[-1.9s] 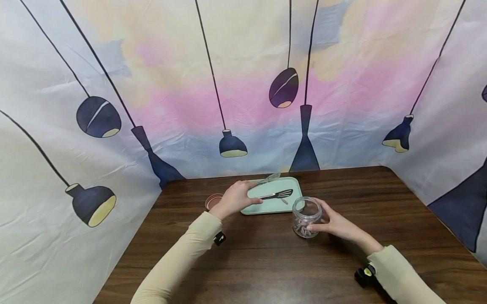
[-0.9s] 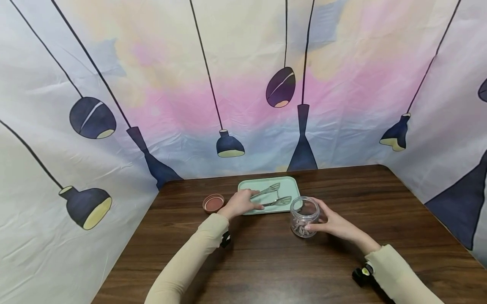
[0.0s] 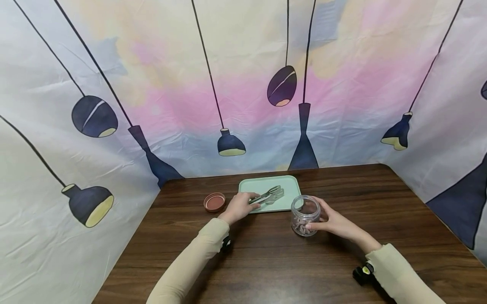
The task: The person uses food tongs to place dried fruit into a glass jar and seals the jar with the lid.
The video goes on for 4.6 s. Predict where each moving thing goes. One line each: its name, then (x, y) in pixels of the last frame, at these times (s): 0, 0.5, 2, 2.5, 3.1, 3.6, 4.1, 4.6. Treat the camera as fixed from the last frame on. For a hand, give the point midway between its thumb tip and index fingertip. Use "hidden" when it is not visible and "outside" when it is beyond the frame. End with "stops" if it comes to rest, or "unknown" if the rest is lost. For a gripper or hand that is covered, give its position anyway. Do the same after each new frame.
metal food tongs: (263, 198) (261, 199) (264, 166) (281, 172) (288, 193) (289, 204) stops
strip of dried fruit: hidden hidden (284, 164) (303, 174) (308, 197) (308, 207) hidden hidden
left hand: (255, 202) (253, 202) (255, 171) (270, 179) (277, 199) (278, 208) stops

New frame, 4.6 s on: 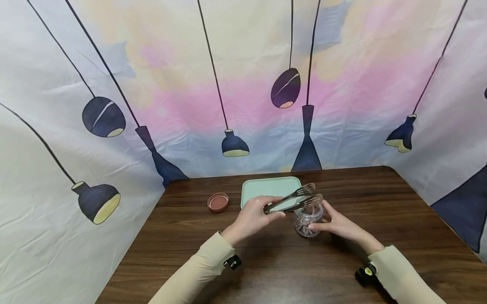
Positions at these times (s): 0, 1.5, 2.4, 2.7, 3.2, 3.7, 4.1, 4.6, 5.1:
metal food tongs: (292, 201) hidden (185, 177) (185, 184) (189, 193) (190, 197) (191, 197) (192, 197) (189, 202)
left hand: (279, 207) (203, 174) (176, 178) (177, 184) (182, 195) (183, 202) (184, 203) (184, 202) (193, 193)

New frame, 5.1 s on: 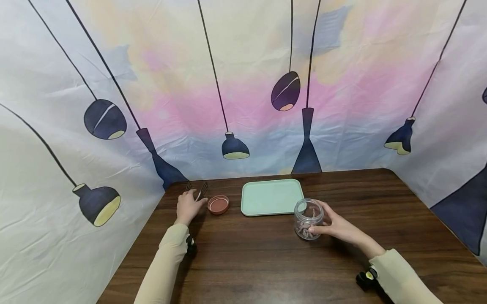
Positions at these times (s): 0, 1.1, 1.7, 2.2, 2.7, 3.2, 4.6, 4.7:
clear glass jar: (309, 220) (309, 219) (309, 220) (309, 220) (310, 220) (307, 221) (299, 225) (299, 225)
reddish-brown jar lid: (218, 204) (220, 203) (220, 203) (216, 197) (214, 187) (231, 189) (265, 211) (268, 212)
left hand: (194, 195) (212, 201) (212, 204) (209, 197) (209, 188) (228, 189) (259, 212) (262, 213)
right hand: (307, 214) (307, 214) (307, 214) (307, 215) (307, 214) (304, 216) (296, 220) (296, 219)

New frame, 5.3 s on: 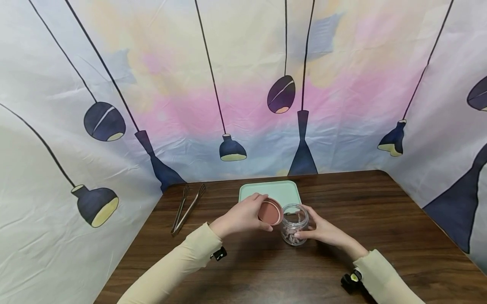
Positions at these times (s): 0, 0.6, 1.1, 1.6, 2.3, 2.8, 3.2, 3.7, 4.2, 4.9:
reddish-brown jar lid: (270, 212) (271, 211) (269, 208) (271, 216) (292, 205) (298, 212) stops
left hand: (266, 212) (267, 214) (264, 212) (268, 216) (292, 204) (301, 211) (300, 211) (287, 210) (281, 212) (295, 212)

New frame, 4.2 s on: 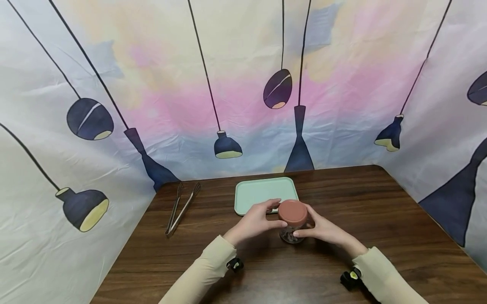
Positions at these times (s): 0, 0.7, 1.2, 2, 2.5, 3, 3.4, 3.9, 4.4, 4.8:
left hand: (280, 212) (293, 211) (293, 211) (286, 212) (285, 215) (290, 217) stops

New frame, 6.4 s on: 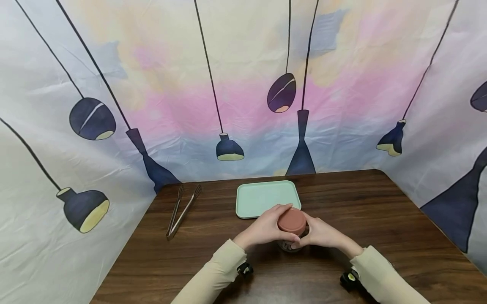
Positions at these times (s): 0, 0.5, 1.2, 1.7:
left hand: (291, 221) (288, 219) (282, 223) (278, 221)

